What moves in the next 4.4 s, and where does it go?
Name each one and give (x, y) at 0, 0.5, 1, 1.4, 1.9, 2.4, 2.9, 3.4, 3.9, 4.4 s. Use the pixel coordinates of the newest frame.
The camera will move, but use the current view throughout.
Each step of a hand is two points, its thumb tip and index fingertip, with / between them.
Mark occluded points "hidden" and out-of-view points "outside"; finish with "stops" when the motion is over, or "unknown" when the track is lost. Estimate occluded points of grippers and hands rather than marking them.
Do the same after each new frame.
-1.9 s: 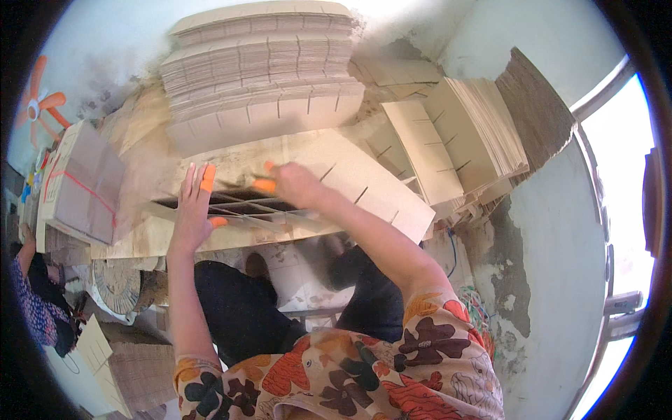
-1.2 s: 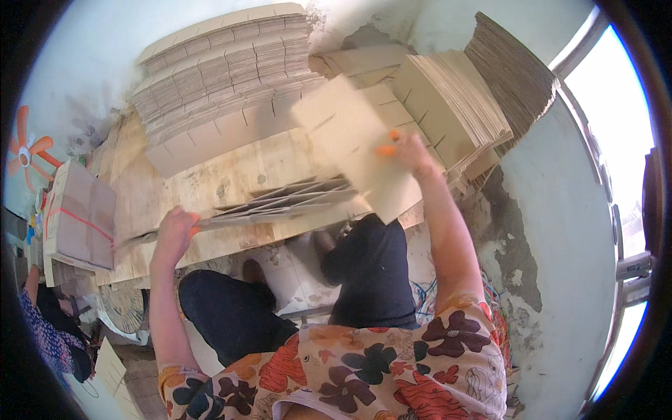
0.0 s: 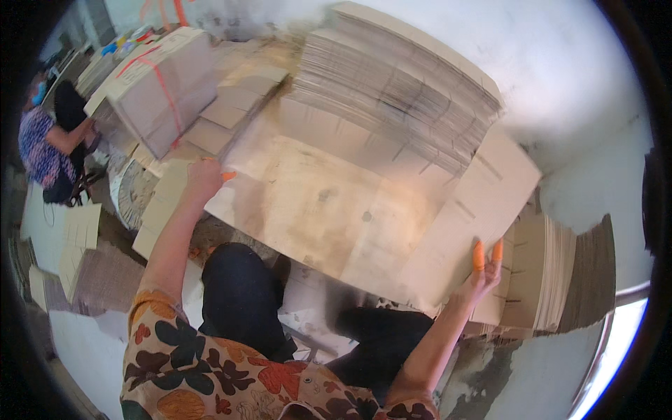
short slotted cardboard piece: (472, 215) (506, 200) (501, 199) (497, 193) (490, 193) (484, 193) (477, 183) (485, 192) (478, 186) (471, 201)
long slotted cardboard strip: (362, 150) (362, 150) (374, 152) (366, 166) (357, 182) (357, 187) (355, 189) (365, 212) (376, 218) (372, 237)
long slotted cardboard strip: hidden hidden hidden hidden (404, 177) (404, 177) (404, 177) (404, 177) (384, 156) (373, 164)
left hand: (222, 173)/(212, 168) (415, 168)/(418, 152) (427, 167)/(433, 164) (425, 187)/(430, 185) (425, 213)/(429, 210) (424, 222)/(429, 218) (422, 221)/(431, 216) (433, 224)/(441, 214) (408, 177)/(426, 172) (415, 183)/(418, 182)
right hand: (478, 246)/(495, 232) (500, 221)/(523, 215) (489, 222)/(516, 215) (480, 220)/(506, 210) (474, 218)/(502, 206) (449, 239)/(483, 219) (447, 243)/(476, 220) (448, 241)/(483, 219) (444, 234)/(475, 213) (438, 259)/(469, 235)

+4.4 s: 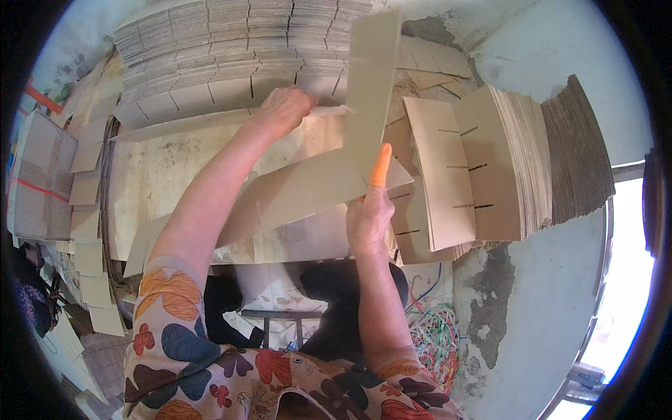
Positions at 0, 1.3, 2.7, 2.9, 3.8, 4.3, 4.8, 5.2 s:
short slotted cardboard piece: (370, 105) (366, 100) (373, 112) (375, 136) (378, 196) (355, 196) (381, 212) (330, 280)
long slotted cardboard strip: (262, 203) (265, 205) (262, 218) (263, 229) (259, 247) (255, 248) (267, 231) (260, 228)
long slotted cardboard strip: (226, 119) (264, 162) (259, 164) (261, 176) (252, 188) (245, 194) (252, 179) (240, 178)
long slotted cardboard strip: (226, 97) (226, 97) (221, 107) (228, 121) (233, 135) (223, 148) (232, 145) (229, 144)
left hand: (300, 110)/(303, 107) (301, 83)/(307, 70) (295, 93)/(300, 90) (300, 96)/(307, 93) (292, 114)/(300, 114) (288, 126)/(293, 123) (261, 152)/(262, 124) (197, 154)/(194, 128)
right hand: (360, 192)/(386, 149) (360, 198)/(373, 154) (360, 211)/(374, 166) (359, 221)/(373, 176) (361, 232)/(371, 185) (359, 232)/(358, 186) (368, 219)/(372, 185) (427, 214)/(440, 208)

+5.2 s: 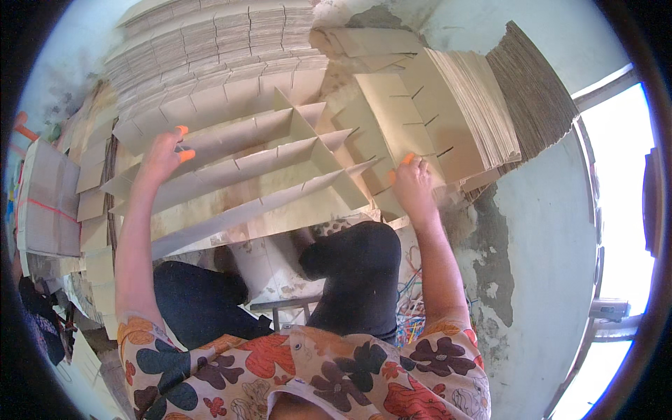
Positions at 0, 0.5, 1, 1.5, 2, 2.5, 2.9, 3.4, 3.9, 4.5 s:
long slotted cardboard strip: (257, 208) (257, 208) (235, 212) (235, 213) (237, 212) (240, 211) (238, 212) (241, 210) (239, 210) (229, 217)
short slotted cardboard piece: (399, 128) (409, 117) (303, 134) (290, 137) (281, 151) (288, 151) (284, 159) stops
short slotted cardboard piece: hidden hidden (397, 132) (397, 132) (397, 132) (397, 132) (397, 132) (400, 129) (432, 113) (306, 143)
left hand: (190, 154)/(185, 133) (210, 213)/(195, 185) (254, 206)/(246, 203) (258, 202)/(253, 196) (260, 201)/(255, 194) (252, 203)/(250, 195) (255, 206)/(250, 195) (240, 212)/(232, 196) (226, 214)/(216, 200) (228, 219)/(214, 206)
right hand: (397, 172)/(409, 165) (417, 160)/(423, 148) (344, 168)/(344, 115) (328, 164)/(321, 114) (317, 171)/(297, 137) (328, 170)/(306, 137) (339, 172)/(343, 137) (391, 166)/(409, 147) (436, 138)/(444, 121) (365, 155)/(365, 145)

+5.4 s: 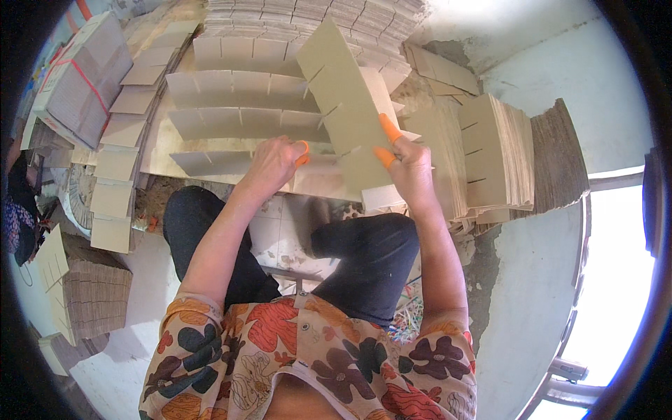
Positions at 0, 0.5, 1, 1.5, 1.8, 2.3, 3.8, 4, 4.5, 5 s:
short slotted cardboard piece: (344, 107) (326, 121) (323, 131) stops
short slotted cardboard piece: (380, 121) (380, 121) (380, 121) (388, 136) (408, 134) (322, 105) (280, 115) (283, 115) (284, 129) (284, 129)
short slotted cardboard piece: hidden hidden hidden hidden (381, 135) (381, 135) (381, 135) (381, 135) (381, 135) (416, 140)
left hand: (305, 159)/(298, 154) (304, 156)/(300, 152) (305, 161)/(301, 152) (290, 161)/(282, 144) (284, 159)/(274, 140) (268, 160)/(263, 155) (271, 156)/(267, 150) (269, 157)/(265, 151) (271, 159)/(268, 152) (268, 160)/(264, 147)
right hand: (380, 151)/(385, 118) (357, 159)/(357, 144) (349, 156)/(357, 150) (408, 149)/(411, 152) (437, 150)/(434, 146) (356, 128)/(364, 117) (310, 134)/(307, 133) (305, 135)/(304, 137) (374, 134)/(403, 110) (434, 139)/(431, 143)

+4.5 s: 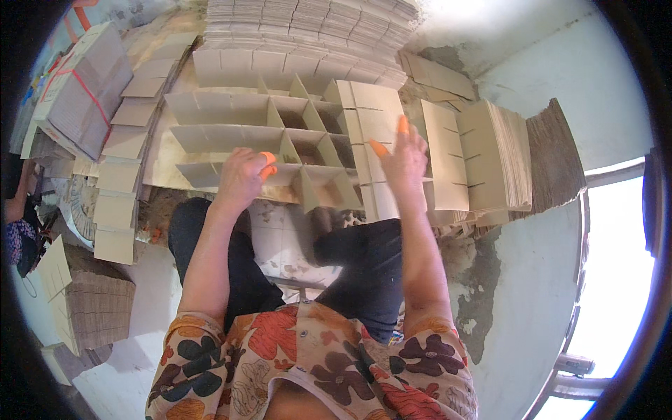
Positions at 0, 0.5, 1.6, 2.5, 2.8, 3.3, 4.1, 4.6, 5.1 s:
long slotted cardboard strip: (288, 174) (289, 177) (252, 176) (270, 177) (285, 176) (291, 177) (251, 189) (238, 190) (234, 189)
short slotted cardboard piece: (380, 147) (414, 147) (248, 120) (244, 141) (246, 136) stops
short slotted cardboard piece: hidden (392, 145) (392, 145) (392, 145) (392, 145) (414, 151) (185, 125) (181, 132) (189, 139)
left hand: (272, 169)/(269, 162) (270, 170)/(266, 158) (234, 165)/(231, 165) (236, 164)/(233, 159) (230, 163)/(230, 159) (232, 161)/(229, 158) (208, 169)/(203, 156) stops
right hand: (373, 142)/(400, 118) (432, 145)/(428, 149) (271, 104)/(274, 82) (254, 155)/(256, 151) (361, 132)/(383, 112) (434, 160)/(449, 154) (241, 112)/(244, 82) (228, 113)/(231, 90) (218, 126)/(221, 122)

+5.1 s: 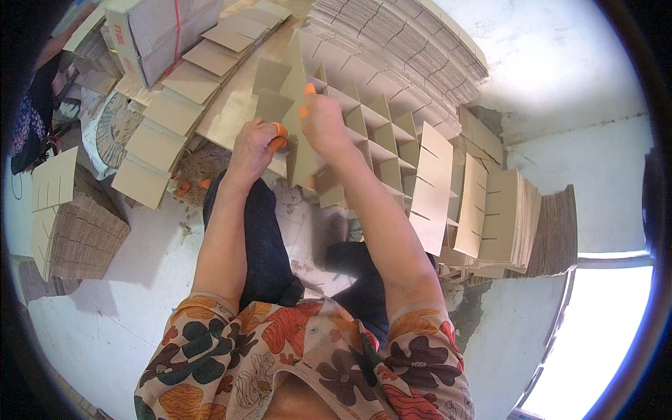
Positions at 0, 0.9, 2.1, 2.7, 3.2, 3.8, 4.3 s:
long slotted cardboard strip: (323, 176) (364, 179) (377, 176) (229, 18) (203, 66) (239, 68) (239, 68)
long slotted cardboard strip: (338, 131) (344, 146) (335, 159) hidden hidden hidden hidden
long slotted cardboard strip: (341, 103) (350, 114) (333, 151) hidden hidden hidden hidden
short slotted cardboard piece: (432, 189) (438, 189) (473, 207) (454, 209) (461, 171) (476, 160) (481, 153)
left hand: (281, 143)/(282, 134) (284, 158)/(309, 115) (278, 129)/(289, 119) (139, 118)/(143, 90) (206, 83)/(199, 69) (419, 118)/(423, 107) (417, 118)/(421, 116)
right hand: (305, 111)/(308, 108) (390, 127)/(414, 122) (491, 209)/(487, 209) (469, 210)/(477, 211) (476, 184)/(478, 173) (478, 166)/(494, 165) (478, 164)/(497, 163)

